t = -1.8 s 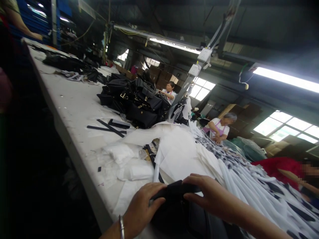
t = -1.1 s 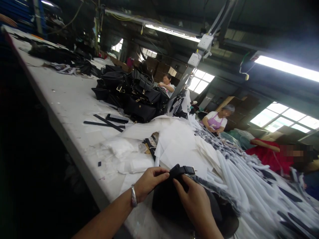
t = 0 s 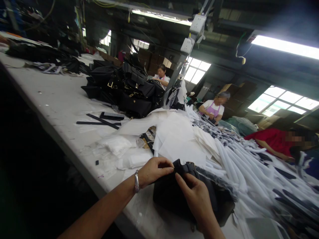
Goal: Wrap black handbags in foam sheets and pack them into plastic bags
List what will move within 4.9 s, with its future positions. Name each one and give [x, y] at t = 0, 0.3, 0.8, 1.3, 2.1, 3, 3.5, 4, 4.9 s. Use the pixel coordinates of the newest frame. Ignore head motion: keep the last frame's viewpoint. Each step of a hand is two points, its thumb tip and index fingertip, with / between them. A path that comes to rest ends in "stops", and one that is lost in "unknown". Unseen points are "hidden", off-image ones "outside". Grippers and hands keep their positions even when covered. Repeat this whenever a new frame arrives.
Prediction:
black handbag: [193, 198] [192, 195] [191, 196] [193, 200] [199, 202] [229, 215] [235, 206] [242, 221] [230, 217]
long clear plastic handle sleeve: [215, 179] [215, 179] [215, 179] [215, 179] [215, 179] [239, 173] [230, 176] [281, 186] [278, 186]
left hand: [176, 171]/[175, 170] [177, 171]/[176, 170] [177, 176]/[178, 173] [179, 183]/[179, 179] [178, 182]/[182, 182] [223, 174]/[214, 166] unknown
right hand: [177, 174]/[174, 172] [176, 174]/[175, 173] [177, 179]/[177, 175] [179, 187]/[179, 186] [187, 191]/[183, 184] [227, 175]/[215, 163] [225, 163]/[205, 163] [280, 178]/[245, 163] [240, 182]/[220, 168]

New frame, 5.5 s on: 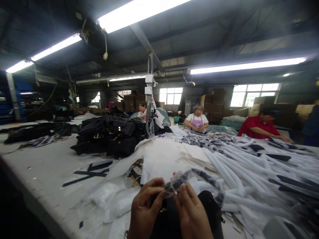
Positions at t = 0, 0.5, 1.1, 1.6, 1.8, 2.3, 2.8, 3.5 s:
black handbag: [177, 218] [193, 225] [185, 225] [194, 224] [190, 216] [200, 218] [196, 230] [197, 233]
long clear plastic handle sleeve: [195, 173] [193, 177] [197, 191] [208, 191] [197, 187] [199, 186] [190, 179] [189, 163]
right hand: [181, 185]/[176, 175] [170, 184]/[173, 172] [239, 179]/[217, 169] [244, 178]/[221, 166] [245, 185]/[221, 170] [209, 198]/[194, 179] [219, 191]/[213, 172] [222, 195]/[216, 184]

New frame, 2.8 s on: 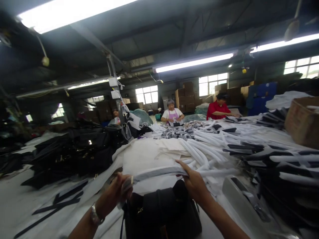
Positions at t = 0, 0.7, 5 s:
long clear plastic handle sleeve: [156, 173] [151, 159] [134, 183]
left hand: [124, 173]/[131, 190] [140, 156]/[140, 164] outside
right hand: [181, 173]/[176, 159] [184, 176]/[181, 169] unknown

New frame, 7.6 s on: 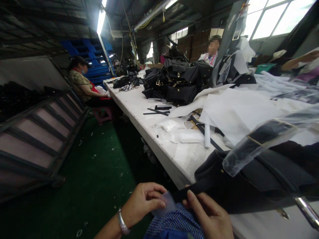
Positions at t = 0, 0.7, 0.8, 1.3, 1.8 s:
black handbag: [259, 179] [264, 180] [264, 180] [273, 178] [264, 176]
small translucent strap sleeve: [163, 204] [176, 206] [182, 203] [201, 187] [197, 183]
left hand: [168, 206]/[167, 194] [183, 192]/[183, 191] [189, 188]/[189, 190] [213, 171]/[210, 170] [202, 174]/[203, 177]
right hand: [187, 194]/[184, 193] [194, 197]/[189, 186] [201, 198]/[195, 186] [210, 189]/[204, 178] [207, 177]/[203, 183]

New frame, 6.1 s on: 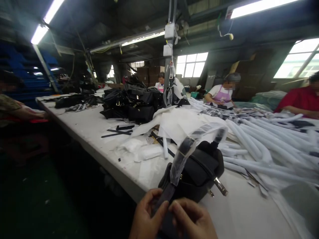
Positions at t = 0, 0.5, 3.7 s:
black handbag: [195, 174] [194, 172] [176, 174]
small translucent strap sleeve: [164, 202] [161, 205] [151, 213]
left hand: [170, 199]/[165, 193] [166, 202]/[165, 195] [157, 197]/[159, 204]

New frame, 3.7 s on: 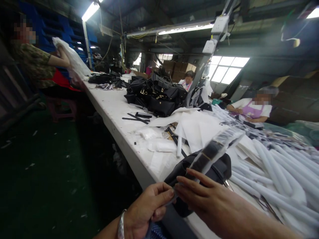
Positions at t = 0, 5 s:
left hand: [176, 190]/[174, 196] [195, 203]/[188, 193]

